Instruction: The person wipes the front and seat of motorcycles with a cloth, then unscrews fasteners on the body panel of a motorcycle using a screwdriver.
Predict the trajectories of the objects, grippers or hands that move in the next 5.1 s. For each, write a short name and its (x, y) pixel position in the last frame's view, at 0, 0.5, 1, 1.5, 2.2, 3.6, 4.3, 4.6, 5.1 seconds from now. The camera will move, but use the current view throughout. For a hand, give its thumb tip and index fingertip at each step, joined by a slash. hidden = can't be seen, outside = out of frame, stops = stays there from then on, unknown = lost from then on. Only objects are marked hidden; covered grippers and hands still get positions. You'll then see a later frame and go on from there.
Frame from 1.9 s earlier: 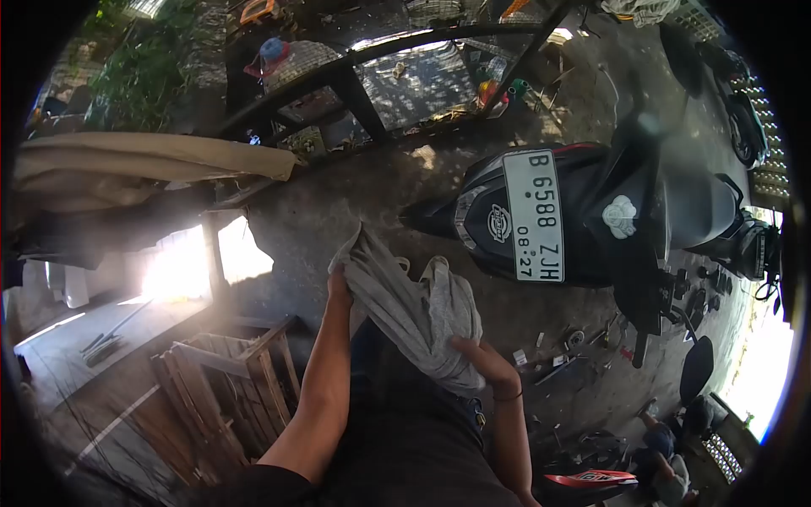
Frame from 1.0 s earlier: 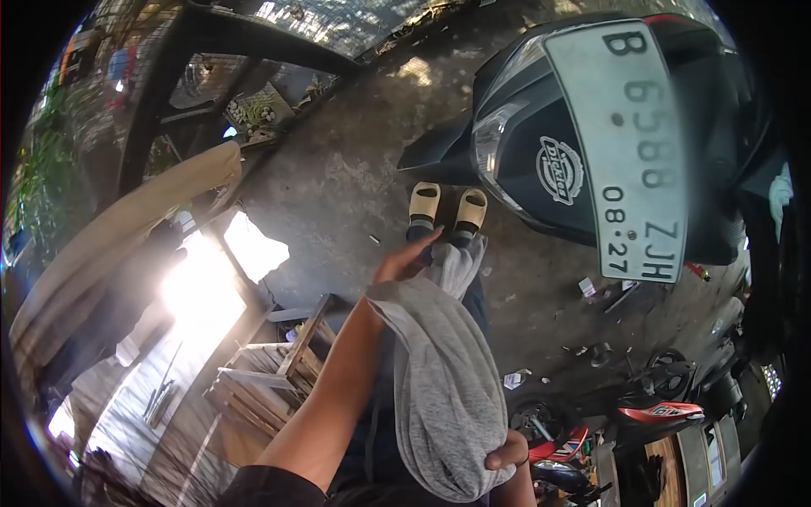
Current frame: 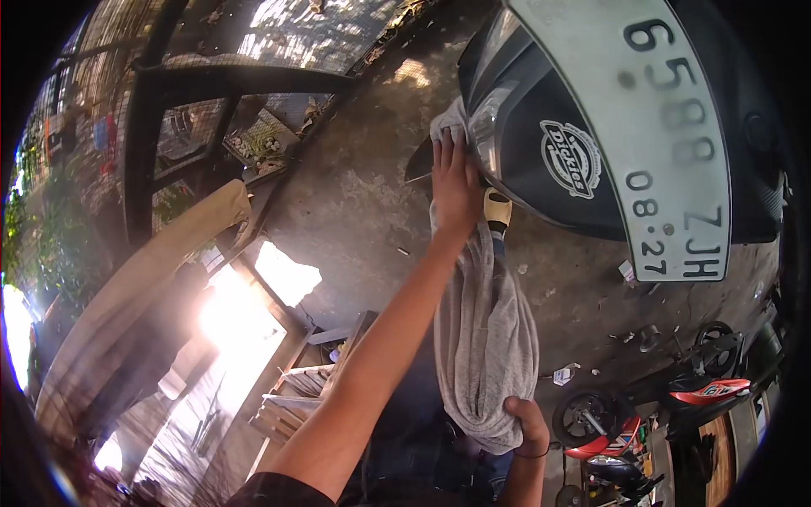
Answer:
gray cloth: (484, 323) (490, 318) (480, 302) (469, 287) (446, 271) (468, 267) (478, 266) (475, 262) (484, 261)
left hand: (467, 166)/(461, 134) (466, 180)/(461, 152) (372, 184)/(375, 176) (379, 159)/(423, 159) (391, 166)/(418, 156) (399, 181)/(410, 160) (415, 186)/(431, 163) (417, 181)/(426, 167) (423, 179)/(442, 162)
right hand: (508, 404)/(492, 374) (515, 388)/(500, 366) (512, 352)/(501, 334) (490, 331)/(481, 320) (481, 317)/(480, 313) (497, 299)/(496, 299) (491, 303)/(490, 298) (485, 294)/(489, 288) (484, 294)/(485, 287)

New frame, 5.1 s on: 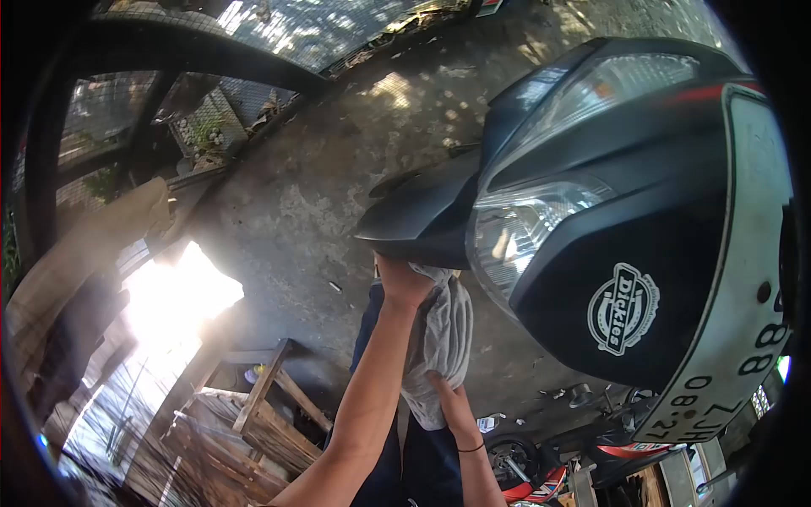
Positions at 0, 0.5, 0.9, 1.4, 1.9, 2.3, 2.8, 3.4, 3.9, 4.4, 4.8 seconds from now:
gray cloth: (440, 340) (427, 335) (394, 359) (505, 450) outside outside outside (571, 481) (542, 478) (512, 483) (541, 473)
left hand: (383, 227)/(411, 209) (322, 245)/(336, 231) (220, 259)/(233, 239) (574, 395)/(581, 362) unknown
right hand: (433, 375)/(432, 362) (438, 378)/(437, 362) (434, 406)/(426, 383) (483, 490)/(478, 450) outside outside outside outside/(539, 489) (517, 498)/(514, 489) (513, 489)/(512, 479) (535, 485)/(530, 477)

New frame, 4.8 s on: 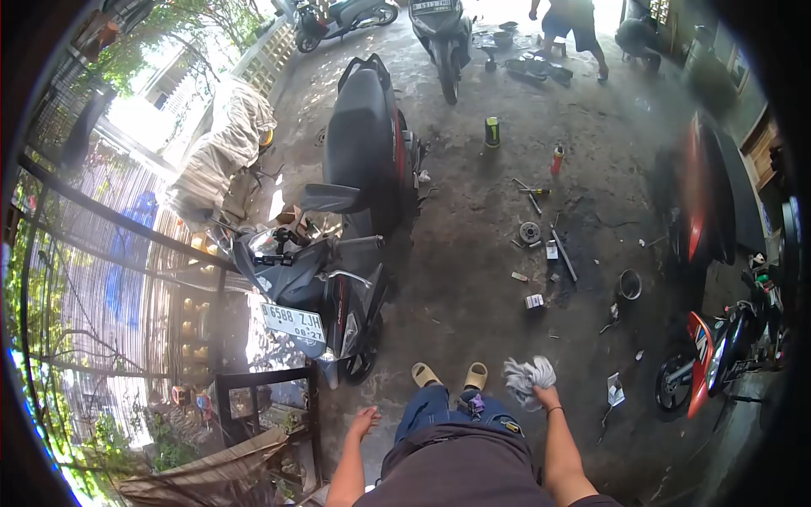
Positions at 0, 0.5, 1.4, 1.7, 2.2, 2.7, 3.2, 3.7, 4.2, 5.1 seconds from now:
gray cloth: (528, 378) (533, 362) (572, 362) (571, 298) (568, 256) (567, 231) (564, 205) (560, 210) (566, 213) (560, 210)
left hand: (377, 408)/(375, 410) (393, 403)/(392, 405) (447, 285)/(446, 290) (427, 282)/(428, 287) (412, 320)/(413, 327) (473, 276)/(473, 284) (519, 348)/(520, 358) (509, 310)/(507, 319) (514, 314)/(512, 326) (515, 307)/(514, 318)
right hand: (533, 387)/(541, 387) (540, 385)/(546, 386) (574, 362)/(578, 365) (581, 317)/(591, 324) (585, 260)/(595, 265) (586, 237)/(591, 238) (575, 212)/(579, 212) (575, 214)/(578, 215) (579, 213)/(582, 216) (573, 212)/(574, 213)

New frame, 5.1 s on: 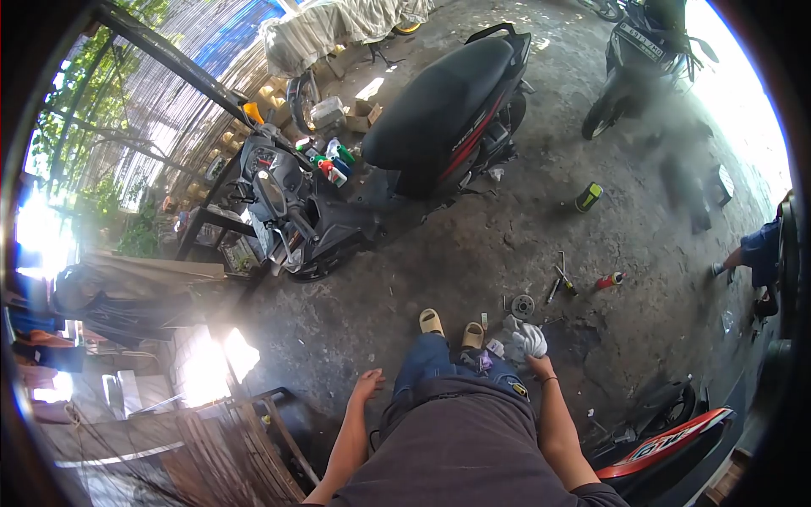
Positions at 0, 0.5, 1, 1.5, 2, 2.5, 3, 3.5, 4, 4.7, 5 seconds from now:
right hand: (526, 357)/(532, 355) (523, 361)/(530, 362) (522, 360)/(526, 361) (523, 362)/(526, 359) (523, 360)/(525, 357) (528, 349)/(527, 339) (521, 349)/(525, 345) (520, 351)/(526, 349) stops

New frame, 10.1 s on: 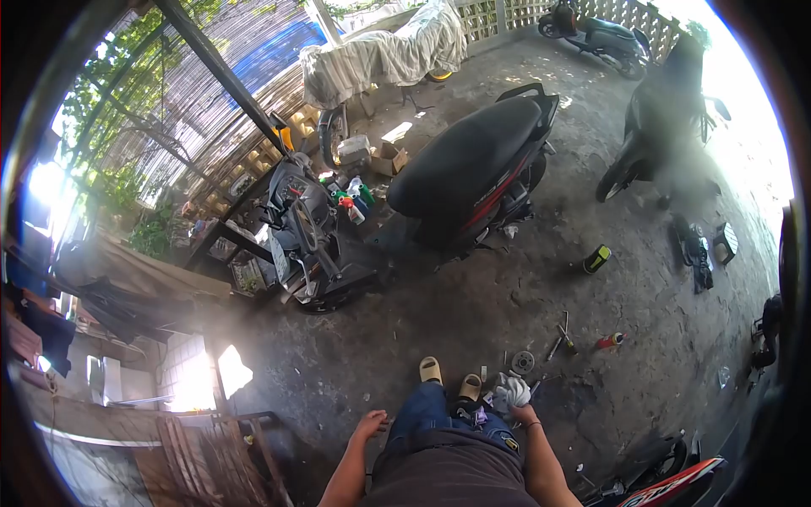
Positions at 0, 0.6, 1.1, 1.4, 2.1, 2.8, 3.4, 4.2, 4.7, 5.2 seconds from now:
right hand: (508, 408)/(514, 405) (509, 404)/(517, 401) (510, 406)/(516, 390) (507, 405)/(515, 402) (510, 407)/(514, 396) (507, 409)/(516, 410) (511, 411)/(516, 402) (506, 405)/(513, 400) (509, 402)/(516, 399) (509, 397)/(512, 387)

